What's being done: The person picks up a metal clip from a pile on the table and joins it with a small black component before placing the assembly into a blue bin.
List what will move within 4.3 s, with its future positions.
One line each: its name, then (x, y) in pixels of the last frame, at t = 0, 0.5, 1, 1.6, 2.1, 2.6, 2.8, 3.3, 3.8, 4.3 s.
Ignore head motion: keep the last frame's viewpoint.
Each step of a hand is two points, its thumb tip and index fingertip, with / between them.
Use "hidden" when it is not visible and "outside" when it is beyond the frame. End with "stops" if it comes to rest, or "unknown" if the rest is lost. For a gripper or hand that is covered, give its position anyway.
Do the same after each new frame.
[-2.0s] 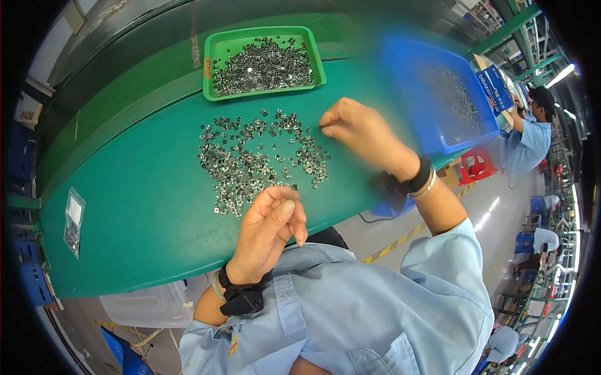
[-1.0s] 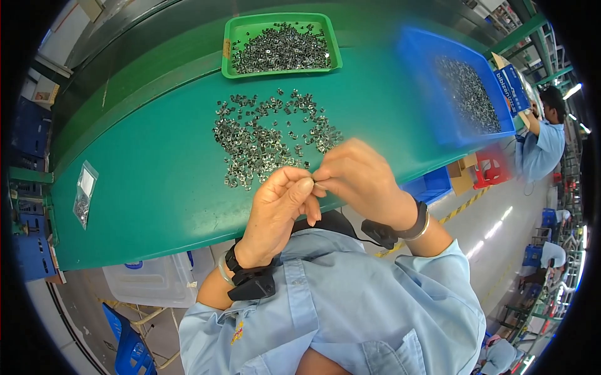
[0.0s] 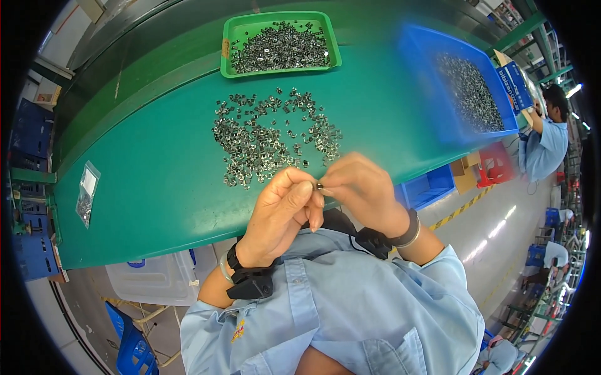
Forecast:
small metal clip: hidden hidden hidden hidden (341, 132) (318, 168) (306, 168) (303, 174) (310, 175) (319, 187)
left hand: (306, 182)/(311, 188) (310, 186)/(311, 190) (305, 181)/(310, 189) (291, 175)/(301, 174) (295, 179)/(305, 177) (306, 169)/(318, 168) (296, 170)/(307, 173) (294, 176)/(301, 179) (300, 177)/(308, 177) (309, 185)/(313, 191)
right hand: (325, 191)/(328, 185) (323, 196)/(326, 190) (322, 194)/(327, 188) (331, 56)/(328, 50) (351, 134)/(346, 128) (328, 173)/(324, 163) (316, 175)/(310, 163) (313, 179)/(312, 169) (320, 183)/(317, 174) (323, 195)/(325, 184)

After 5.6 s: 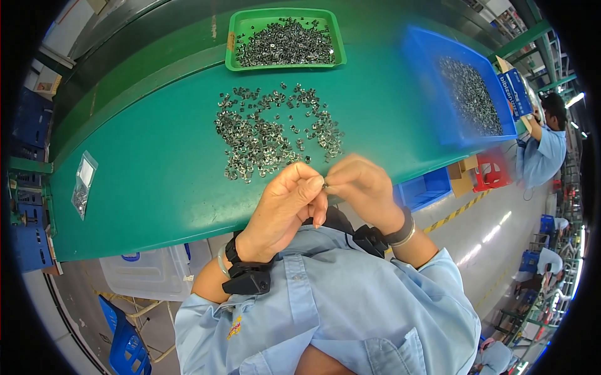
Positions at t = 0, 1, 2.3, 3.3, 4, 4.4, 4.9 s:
small metal clip: hidden (343, 136) (312, 177) (319, 184) (321, 189) (320, 186) hidden
left hand: (314, 176)/(317, 186) (296, 175)/(306, 172) (302, 176)/(311, 174) (309, 183)/(314, 187) (311, 183)/(314, 189) (309, 177)/(314, 185) (295, 171)/(306, 170)
right hand: (327, 189)/(332, 183) (353, 139)/(350, 130) (324, 181)/(323, 171) (324, 190)/(327, 182) (323, 194)/(328, 188) (323, 190)/(328, 182) (329, 46)/(328, 42)

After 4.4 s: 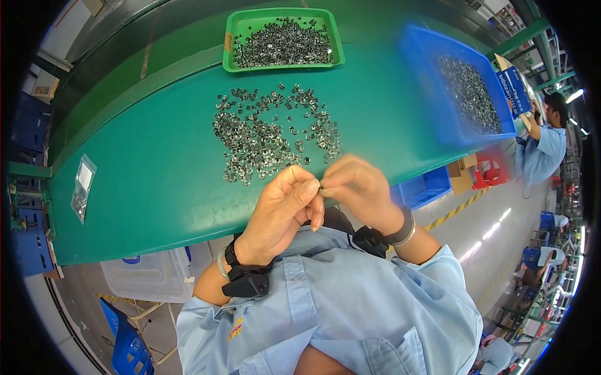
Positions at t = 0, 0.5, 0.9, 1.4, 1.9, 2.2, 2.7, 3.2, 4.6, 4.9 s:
small metal clip: hidden hidden (336, 126) (320, 167) (312, 179) (313, 179) (321, 192) (323, 191) hidden hidden
left hand: (309, 179)/(313, 187) (294, 174)/(306, 172) (300, 182)/(311, 178) (308, 170)/(317, 167) unknown
right hand: (323, 192)/(328, 184) (328, 46)/(326, 42) (345, 130)/(343, 122) (331, 168)/(331, 157) (322, 183)/(322, 173) (324, 185)/(324, 175) (325, 198)/(327, 187) (327, 196)/(331, 188) (323, 46)/(322, 42) (349, 116)/(349, 111)

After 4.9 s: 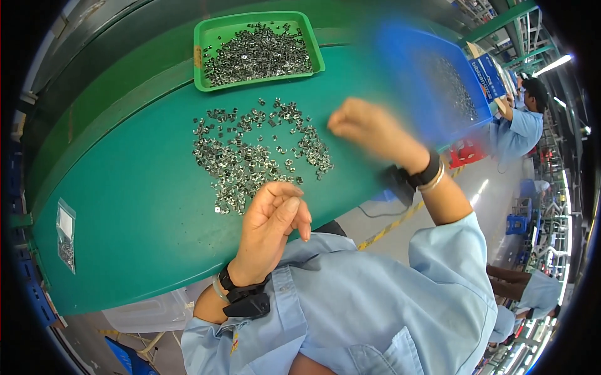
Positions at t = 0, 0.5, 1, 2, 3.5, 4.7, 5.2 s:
small metal clip: hidden (330, 150) (313, 197) (315, 208) (315, 176) hidden hidden
small metal clip: hidden hidden hidden hidden hidden (319, 186) (311, 202)
left hand: (291, 200)/(299, 194) (297, 199)/(302, 193) (302, 198)/(310, 194) (306, 208)/(311, 208) (297, 195)/(308, 194) (306, 192)/(312, 187) (300, 201)/(309, 200)
right hand: (337, 127)/(335, 121) (338, 156)/(335, 149) (323, 199)/(323, 191) (319, 213)/(323, 203) (320, 175)/(325, 167) (328, 187)/(330, 178) (321, 204)/(323, 196)

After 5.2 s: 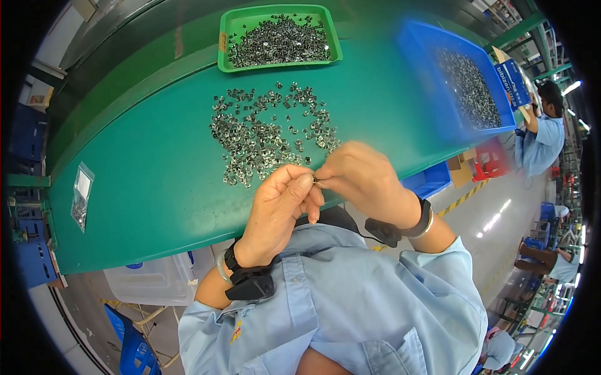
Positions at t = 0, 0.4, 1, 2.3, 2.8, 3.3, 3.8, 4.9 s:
small metal clip: (315, 179) (318, 185) (333, 186) hidden hidden hidden hidden hidden
small metal clip: hidden hidden hidden hidden hidden hidden (336, 125) (313, 176)
left hand: (304, 177)/(314, 178) (309, 180)/(315, 185) (322, 182)/(326, 187) (301, 175)/(313, 172) (303, 187)/(315, 183) (298, 185)/(309, 180) (301, 181)/(311, 174) (299, 176)/(311, 175)
right hand: (325, 183)/(327, 174) (327, 191)/(329, 182) (338, 192)/(341, 185) (328, 71)/(325, 67) (352, 165)/(343, 161) (363, 108)/(360, 98) (346, 131)/(345, 121) (318, 183)/(322, 171)

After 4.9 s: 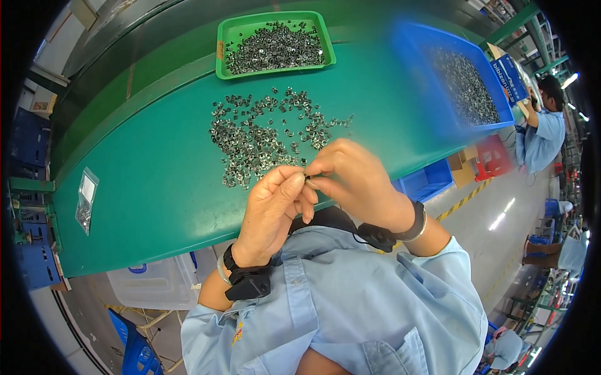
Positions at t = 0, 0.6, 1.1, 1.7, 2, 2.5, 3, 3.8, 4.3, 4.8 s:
small metal clip: (307, 176) (309, 176) (311, 178) (317, 187) (319, 183) (319, 188) (318, 185) hidden hidden hidden
small metal clip: hidden hidden hidden hidden hidden hidden hidden hidden (347, 122) (318, 171)
left hand: (294, 176)/(306, 175) (298, 177)/(310, 174) (299, 178)/(311, 178) (306, 183)/(309, 188) (306, 179)/(312, 185) (310, 180)/(312, 186) (304, 177)/(312, 184) (293, 180)/(302, 176) (299, 176)/(308, 172) (307, 174)/(315, 174)
right hand: (313, 183)/(315, 170) (316, 183)/(318, 169) (319, 184)/(322, 173) (321, 193)/(323, 182) (325, 190)/(327, 182) (322, 193)/(325, 186) (321, 190)/(327, 183) (359, 108)/(360, 102) (355, 128)/(357, 120) (325, 177)/(326, 166)

